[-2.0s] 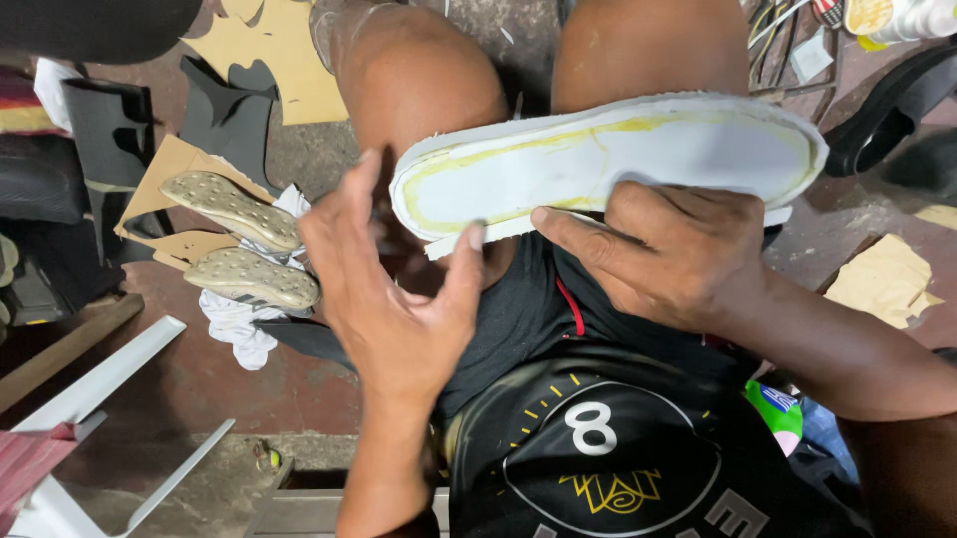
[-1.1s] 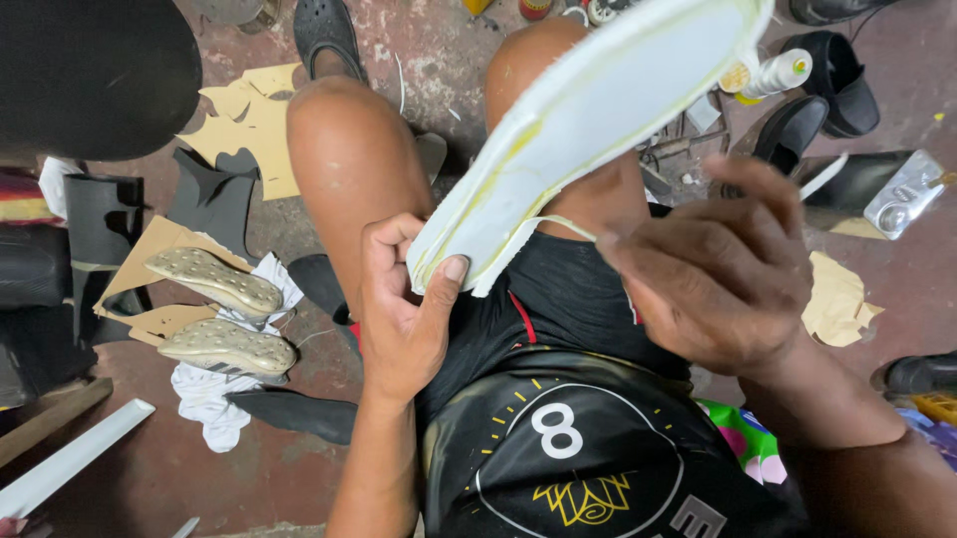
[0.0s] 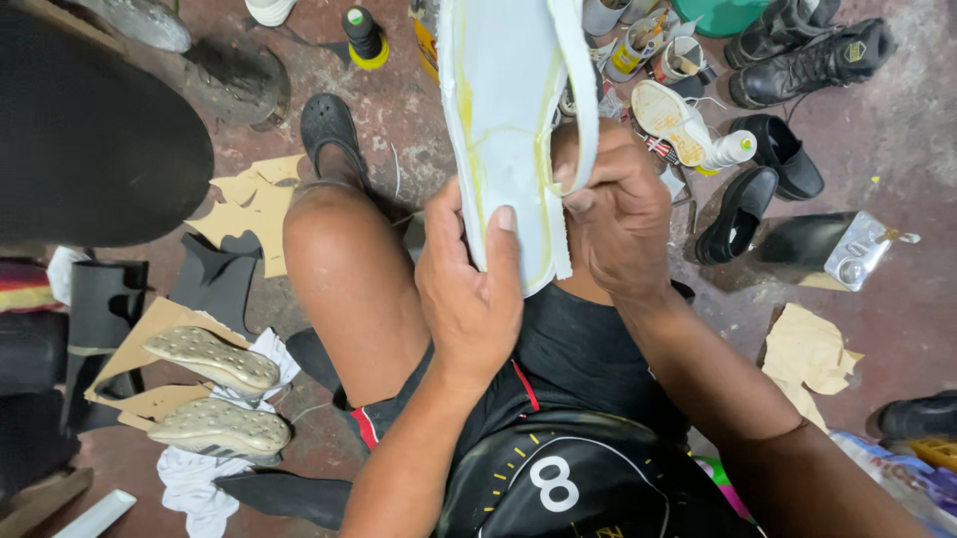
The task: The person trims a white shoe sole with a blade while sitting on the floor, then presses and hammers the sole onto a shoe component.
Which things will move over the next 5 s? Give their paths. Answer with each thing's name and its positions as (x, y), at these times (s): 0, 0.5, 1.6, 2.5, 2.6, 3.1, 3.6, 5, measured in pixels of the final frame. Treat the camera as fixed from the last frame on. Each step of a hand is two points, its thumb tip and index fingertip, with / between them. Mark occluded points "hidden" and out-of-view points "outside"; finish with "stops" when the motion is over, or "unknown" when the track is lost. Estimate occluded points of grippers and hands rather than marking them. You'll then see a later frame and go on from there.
white shoe sole: (504, 112) (485, 115) (477, 114) (513, 108) (516, 107) (512, 114) (510, 119) (544, 117)
thin white edging strip: (583, 90) (568, 106) (536, 142) (572, 118) (575, 124) (591, 105) (588, 96) (613, 110)
left hand: (500, 214)/(471, 177) (481, 215)/(461, 182) (487, 216)/(459, 178) (508, 231)/(471, 187) (510, 233)/(475, 190) (512, 236)/(477, 191) (515, 238)/(480, 192) (530, 249)/(491, 204)
right hand: (569, 193)/(575, 188) (554, 208)/(572, 188) (540, 194)/(577, 156) (567, 203)/(617, 101) (572, 209)/(615, 103) (565, 188)/(616, 125) (561, 180)/(620, 120) (573, 187)/(616, 132)

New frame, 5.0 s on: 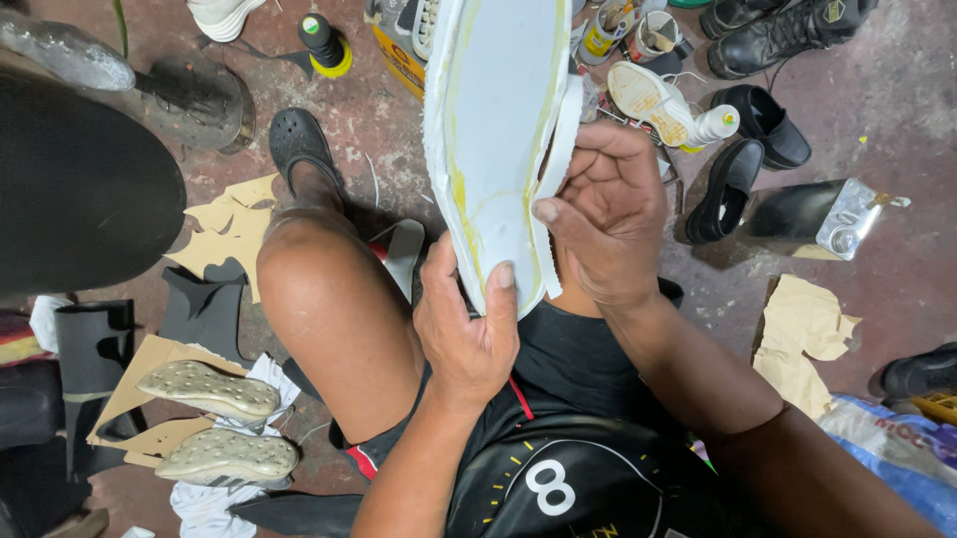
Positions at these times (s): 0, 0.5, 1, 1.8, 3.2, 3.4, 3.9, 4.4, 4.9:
white shoe sole: (498, 134) (495, 132) (502, 136) (408, 137) (398, 168) (330, 199) (281, 267) (358, 215) (366, 198)
thin white edging strip: (567, 120) (565, 114) (569, 117) (470, 76) (499, 83) (420, 97) (283, 151) (344, 147) (340, 141)
left hand: (501, 268)/(456, 227) (501, 269)/(457, 226) (499, 274)/(460, 234) (440, 244)/(406, 206) (466, 230)/(410, 185) (396, 247)/(347, 210) (280, 293)/(298, 277) (369, 230)/(369, 226) (374, 209)/(374, 213)
right hand: (538, 200)/(573, 142) (532, 197)/(572, 143) (540, 211)/(567, 127) (483, 215)/(464, 175) (497, 206)/(483, 172) (656, 171)/(654, 134) (622, 298)/(637, 282) (571, 316)/(562, 295) (586, 321)/(584, 306)

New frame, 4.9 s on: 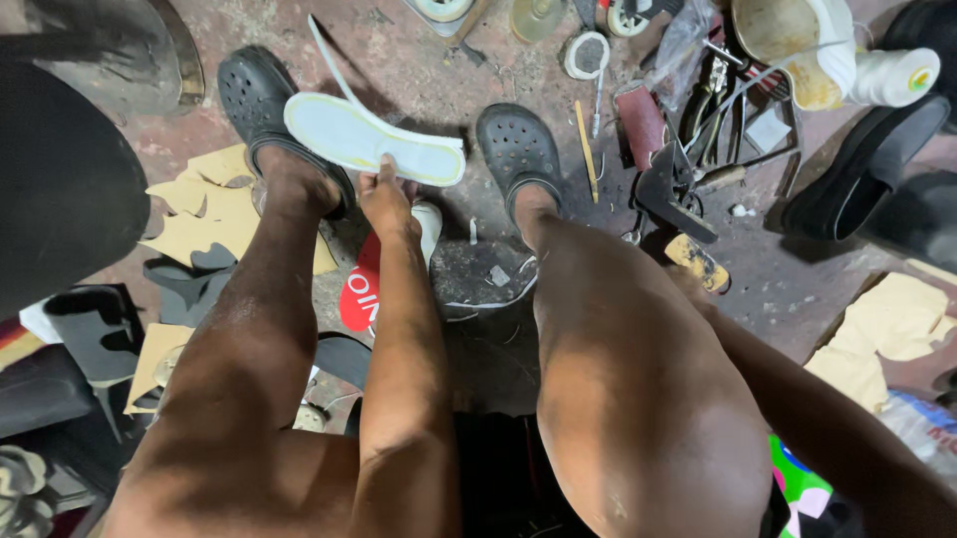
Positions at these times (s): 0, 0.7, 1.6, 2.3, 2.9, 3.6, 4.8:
white shoe sole: (374, 142) (396, 138) (387, 137) (387, 127) (383, 122) (391, 124) (378, 135)
thin white edging strip: (332, 63) (331, 70) (339, 84) hidden hidden hidden (310, 76)
wooden-handled hammer: hidden (505, 136) (442, 136) (465, 125) (467, 128) (424, 97) (477, 99)
left hand: (385, 158)/(386, 160) (407, 151)/(400, 163) (406, 145)/(399, 159) (403, 143)/(393, 159) (396, 135)/(385, 144) (411, 142)/(405, 159) (394, 153)/(390, 159)
right hand: (642, 295)/(642, 273) (523, 174)/(530, 165) (452, 160)/(473, 150) (486, 147)/(487, 143) (474, 145)/(484, 137) (439, 118)/(446, 98) (495, 131)/(504, 108)

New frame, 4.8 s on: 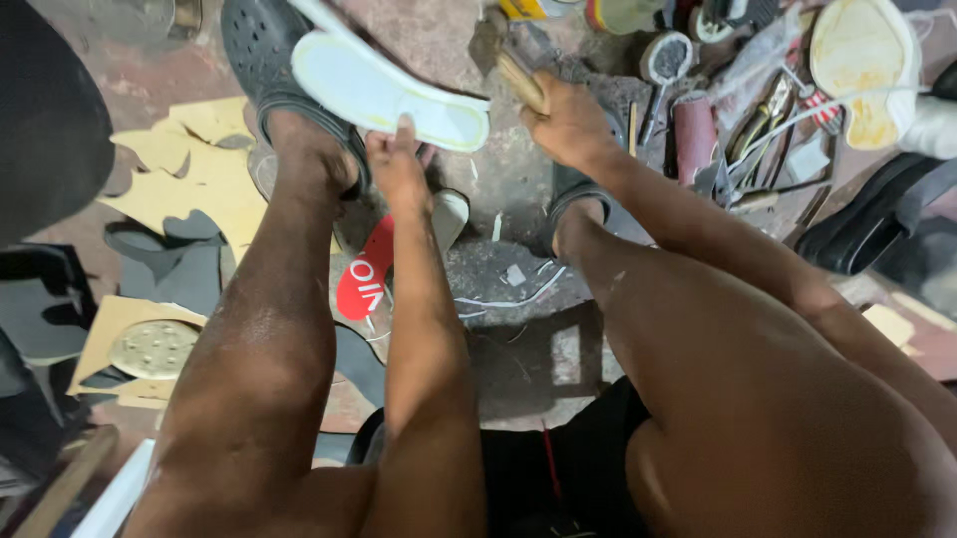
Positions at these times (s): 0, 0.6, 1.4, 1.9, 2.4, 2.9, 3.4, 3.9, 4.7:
white shoe sole: (389, 96) (382, 54) (441, 272) (170, 399) (308, 392) (412, 246) (386, 344) (334, 398) (407, 311)
thin white edging strip: (317, 15) outside (110, 117) outside outside (57, 198) (29, 295) outside hidden
wooden-handled hammer: (511, 72) (532, 108) (532, 108) (532, 108) (532, 108) (532, 108) (532, 108) (532, 108) hidden
wide curved steel blade: hidden hidden hidden (749, 207) (749, 207) (707, 213) (953, 198) hidden outside
left hand: (405, 119)/(398, 125) (389, 79)/(422, 17) (417, 307)/(500, 183) (316, 488)/(246, 338) (332, 431)/(229, 295) (409, 341)/(387, 243) (326, 402)/(468, 252) (259, 399)/(445, 300) (395, 361)/(378, 266)
right hand: (523, 110)/(536, 86) outside outside outside (718, 235)/(730, 228) (683, 218)/(696, 199) (891, 160)/(859, 151) unknown

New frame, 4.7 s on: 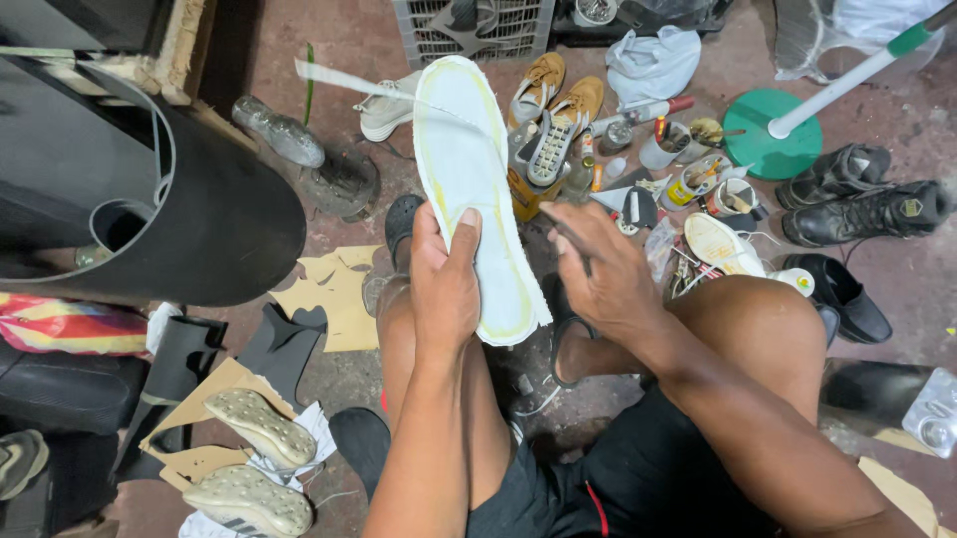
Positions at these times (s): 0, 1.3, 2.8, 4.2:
white shoe sole: (476, 202) (489, 213) (485, 211) (508, 222)
thin white edging strip: (389, 93) (419, 74) (447, 97) (601, 215)
wide curved steel blade: (546, 217) (541, 271) (545, 263) (644, 244)
left hand: (470, 212)/(468, 192) (485, 223)/(475, 200) (485, 233)/(465, 212) (523, 256)/(482, 212)
right hand: (564, 243)/(552, 208) (560, 261)/(532, 215) (552, 253)/(550, 228) (554, 246)/(550, 228)

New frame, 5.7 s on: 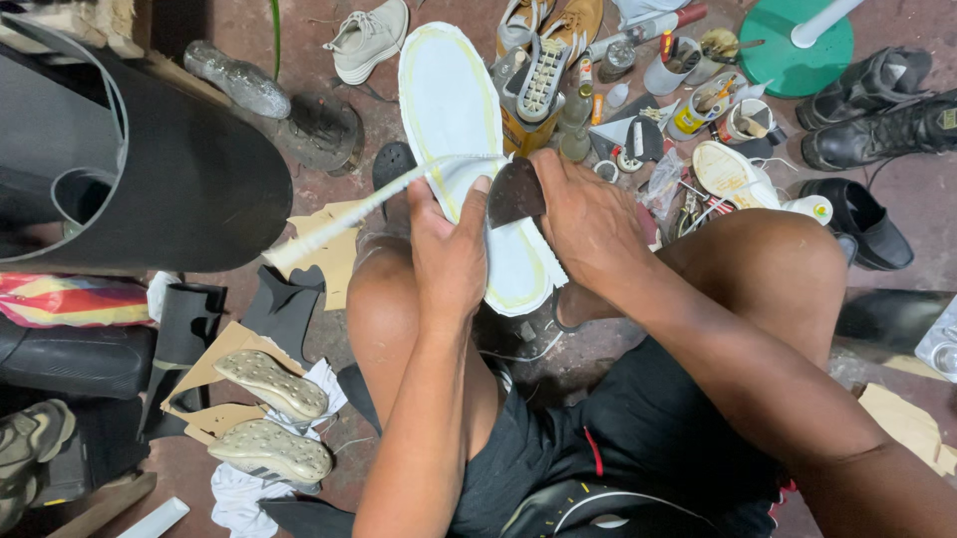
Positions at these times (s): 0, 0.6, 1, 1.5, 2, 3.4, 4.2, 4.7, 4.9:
white shoe sole: (473, 167) (484, 147) (509, 169) (499, 174) (524, 171) (515, 170) (510, 186) (498, 192) (504, 192)
thin white edging strip: (374, 202) (406, 231) (392, 213) (501, 177) (399, 116) hidden hidden hidden hidden
wide curved steel blade: (519, 193) (604, 159) (574, 168) (571, 161) (651, 137) (590, 180) (556, 226) (551, 189) (560, 185)
left hand: (480, 184)/(457, 164) (497, 176)/(465, 160) (514, 182)/(504, 159) (506, 172)/(494, 169) (394, 129)/(391, 131) (497, 180)/(529, 182) (490, 188)/(518, 182) (482, 184)/(520, 200) (490, 193)/(517, 194)
right hand: (553, 203)/(543, 170) (526, 214)/(532, 182) (539, 215)/(550, 184) (531, 216)/(534, 188) (574, 216)/(564, 185) (598, 171)/(609, 144) (549, 228)/(584, 204) (558, 185)/(561, 135) (552, 190)/(556, 141)

